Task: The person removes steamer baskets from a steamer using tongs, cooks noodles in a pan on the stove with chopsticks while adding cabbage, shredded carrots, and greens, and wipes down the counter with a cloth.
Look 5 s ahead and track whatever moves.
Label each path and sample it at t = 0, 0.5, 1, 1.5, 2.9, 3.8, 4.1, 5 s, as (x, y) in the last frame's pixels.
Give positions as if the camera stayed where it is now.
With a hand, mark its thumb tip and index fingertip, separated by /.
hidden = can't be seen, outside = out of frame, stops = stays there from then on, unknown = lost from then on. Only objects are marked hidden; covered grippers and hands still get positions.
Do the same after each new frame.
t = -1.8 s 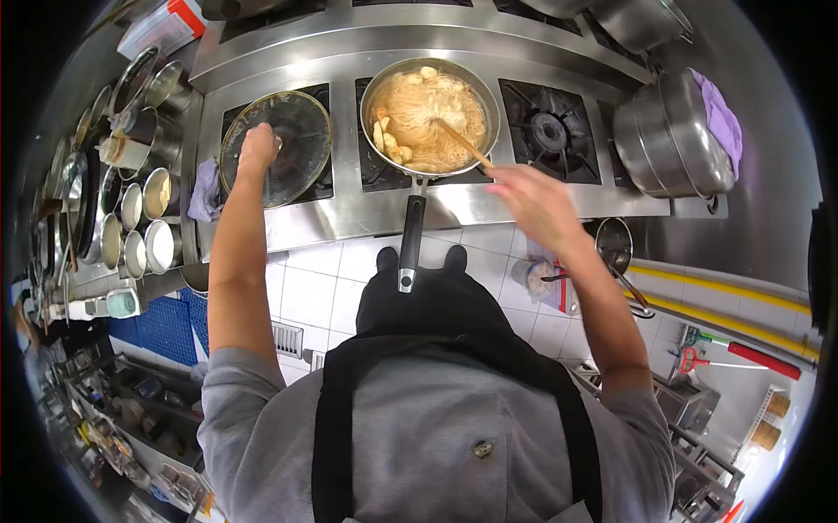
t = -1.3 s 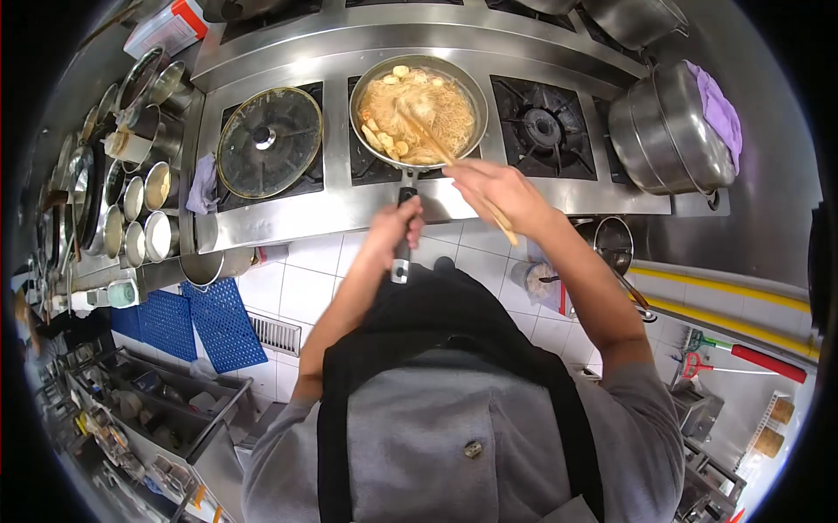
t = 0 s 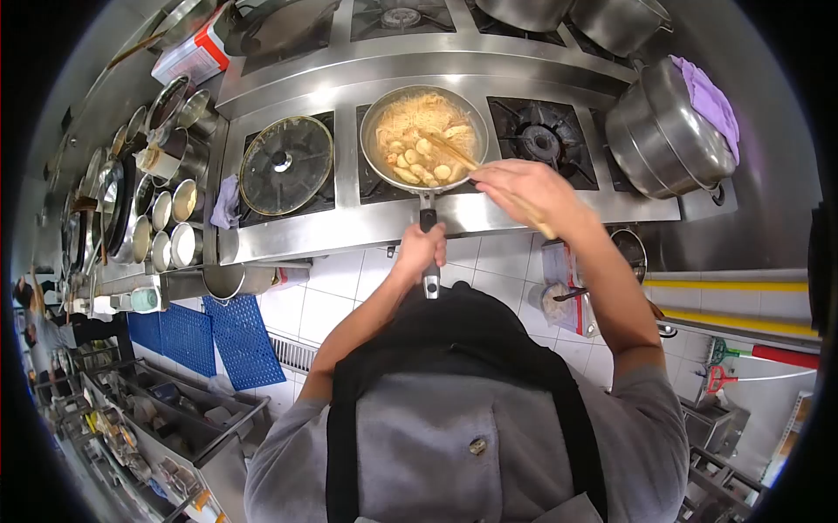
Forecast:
frying pan of noodles with black handle: (424, 140) (416, 141) (416, 129) (429, 146) (426, 138) (424, 140) (425, 139) (464, 145)
long wooden chopsticks: (487, 183) (484, 161) (497, 173) (479, 183) (503, 191) (500, 159) (497, 175) (644, 282)
left hand: (444, 226)/(439, 238) (440, 224)/(434, 240) (432, 210)/(427, 227) (449, 233)/(445, 250) (449, 212)/(442, 224) (442, 226)/(436, 237) (443, 218)/(435, 232) (433, 212)/(439, 221)
right hand: (489, 187)/(482, 175) (477, 174)/(468, 171) (486, 180)/(472, 170) (476, 187)/(469, 176) (490, 194)/(479, 185) (483, 170)/(478, 165) (478, 181)/(470, 176) (668, 325)/(659, 309)

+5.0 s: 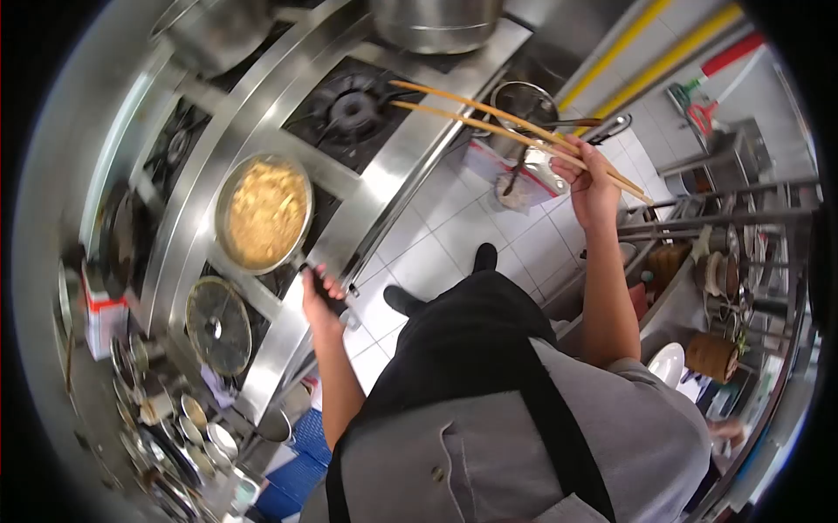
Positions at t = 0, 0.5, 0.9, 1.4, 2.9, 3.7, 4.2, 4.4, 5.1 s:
steel pot of cabbage: hidden hidden hidden (736, 210) (714, 215) (687, 282) (518, 166) (332, 185) (198, 241)
shallow steel carrot bowl: hidden hidden (732, 244) (732, 244) (693, 315) (714, 314) hidden hidden hidden
left hand: (307, 271)/(320, 270) (451, 246)/(456, 250) (574, 169)/(570, 180) (727, 219)/(719, 222) (712, 200)/(706, 193) (688, 256)/(680, 248) (484, 139)/(466, 146) (297, 173)/(289, 179) (174, 246)/(176, 248)
right hand: (586, 145)/(564, 138) (572, 128)/(565, 133) (616, 185)/(611, 186) (743, 281)/(740, 278) (687, 318)/(680, 311) (670, 290)/(675, 269) (512, 187)/(491, 163) (345, 201)/(319, 185) (190, 216)/(184, 198)

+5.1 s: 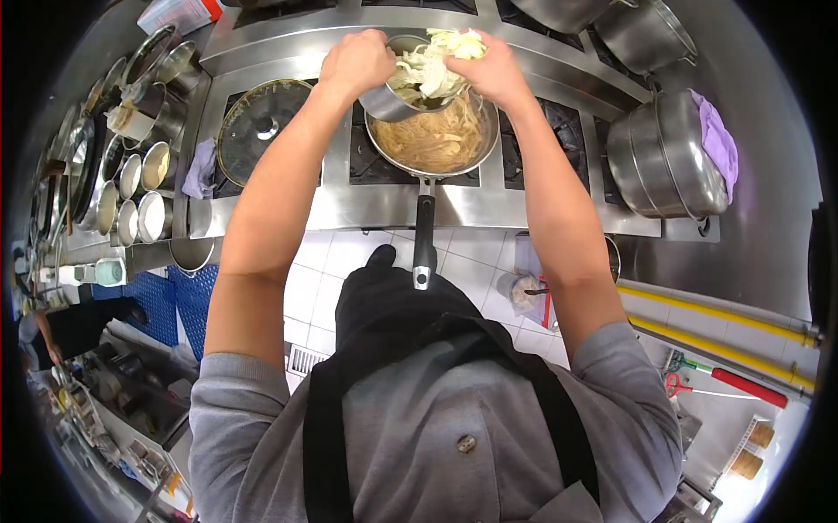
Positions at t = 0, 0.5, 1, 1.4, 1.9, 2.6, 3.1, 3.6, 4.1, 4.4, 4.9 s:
steel pot of cabbage: (409, 78) (354, 73) (358, 68) (350, 70) (357, 69) (397, 87) (324, 88) (491, 102) (594, 418) (608, 448) (615, 463)
handful of sliced cabbage: (453, 50) (428, 118) (405, 116) (406, 128) (417, 139) (417, 139) (417, 139) (417, 139) hidden hidden hidden
left hand: (386, 49)/(376, 50) (320, 49)/(307, 55) (320, 42)/(305, 52) (315, 39)/(303, 46) (322, 38)/(309, 46) (364, 64)/(342, 79) (287, 71)/(270, 90) (460, 66)/(426, 73) (609, 396)/(607, 386) (616, 434)/(612, 431) (619, 455)/(617, 451)
right hand: (445, 62)/(452, 44) (437, 115)/(441, 92) (411, 134)/(421, 108) (421, 128)/(414, 108) (436, 133)/(431, 123) (412, 66)/(404, 56) (445, 129)/(443, 115) (576, 179)/(563, 192) (562, 449)/(552, 445) (554, 477)/(550, 488) (552, 472)/(550, 484)

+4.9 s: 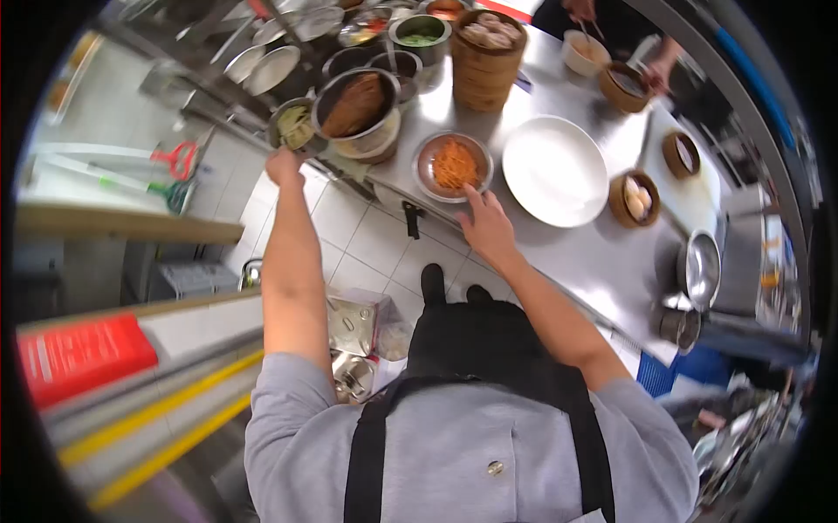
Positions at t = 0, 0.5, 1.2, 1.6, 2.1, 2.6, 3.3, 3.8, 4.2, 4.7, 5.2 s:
shallow steel carrot bowl: (452, 166) (549, 250) (743, 376) (792, 308) (752, 243) (746, 246) (745, 276) (767, 255) (765, 229) (748, 243) (651, 247)
left hand: (287, 144)/(289, 147) (366, 224)/(366, 221) (741, 356)/(748, 328) (740, 319)/(741, 297) (743, 312)/(738, 298) (757, 330)/(749, 322) (725, 333)/(718, 331) (765, 247)/(761, 242) (764, 221)/(765, 213) (751, 232)/(739, 228) (665, 242)/(653, 250)
right hand: (463, 217)/(470, 185) (552, 303)/(562, 285) (728, 392)/(735, 391) (787, 325)/(788, 320) (753, 260)/(749, 252) (748, 263)/(744, 256) (742, 295)/(741, 292) (769, 277)/(772, 272) (761, 231)/(758, 233) (735, 270)/(735, 270) (723, 280)/(720, 280)

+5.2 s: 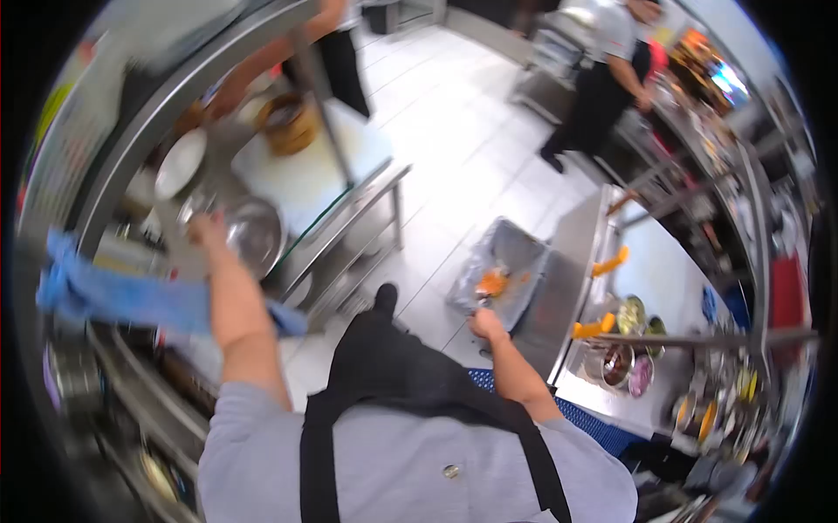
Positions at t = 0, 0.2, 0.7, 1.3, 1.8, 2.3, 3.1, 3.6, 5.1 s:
steel bowl of shredded carrots: hidden hidden hidden hidden hidden (740, 224) (715, 310) (728, 301) (718, 285)
left hand: (208, 208)/(204, 217) (211, 206)/(202, 211) (328, 218)/(327, 219) (526, 77)/(526, 84) (652, 109)/(648, 113) (700, 169)/(696, 172) (698, 224)/(695, 223) (706, 316)/(700, 319) (698, 279)/(696, 282)
right hand: (472, 319)/(473, 320) (471, 305)/(474, 307) (488, 274)/(490, 278) (591, 114)/(587, 128) (659, 157)/(652, 160) (669, 220)/(663, 220) (692, 332)/(690, 337) (697, 315)/(699, 317) (675, 352)/(678, 356)

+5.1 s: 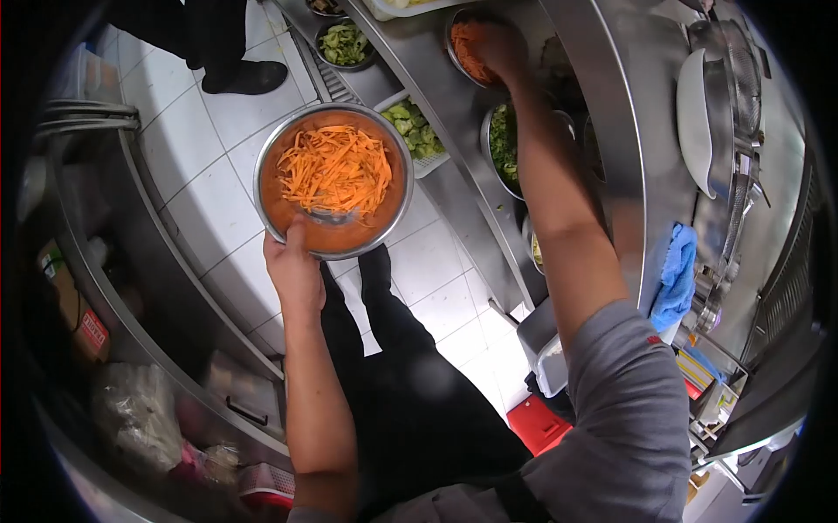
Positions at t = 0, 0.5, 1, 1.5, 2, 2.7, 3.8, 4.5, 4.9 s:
steel bowl of shredded carrots: (333, 180) (295, 199) hidden hidden hidden hidden hidden hidden hidden
handful of shredded carrots: (471, 47) (524, 56) (495, 296) (562, 449) (585, 461) (650, 393) (725, 294) (709, 268) (709, 268)
left hand: (295, 215)/(297, 198) (297, 192)/(301, 183) (417, 114)/(418, 113) (490, 429)/(478, 421) (553, 447)/(547, 444) (623, 348)/(619, 345) (720, 267)/(717, 265) (729, 277)/(728, 277) (712, 329)/(710, 330)
right hand: (473, 40)/(472, 23) (511, 57)/(511, 48) (526, 303)/(515, 289) (580, 467)/(578, 461) (597, 469)/(596, 466) (660, 399)/(659, 396) (728, 293)/(727, 293) (718, 277)/(717, 277) (697, 335)/(696, 337)

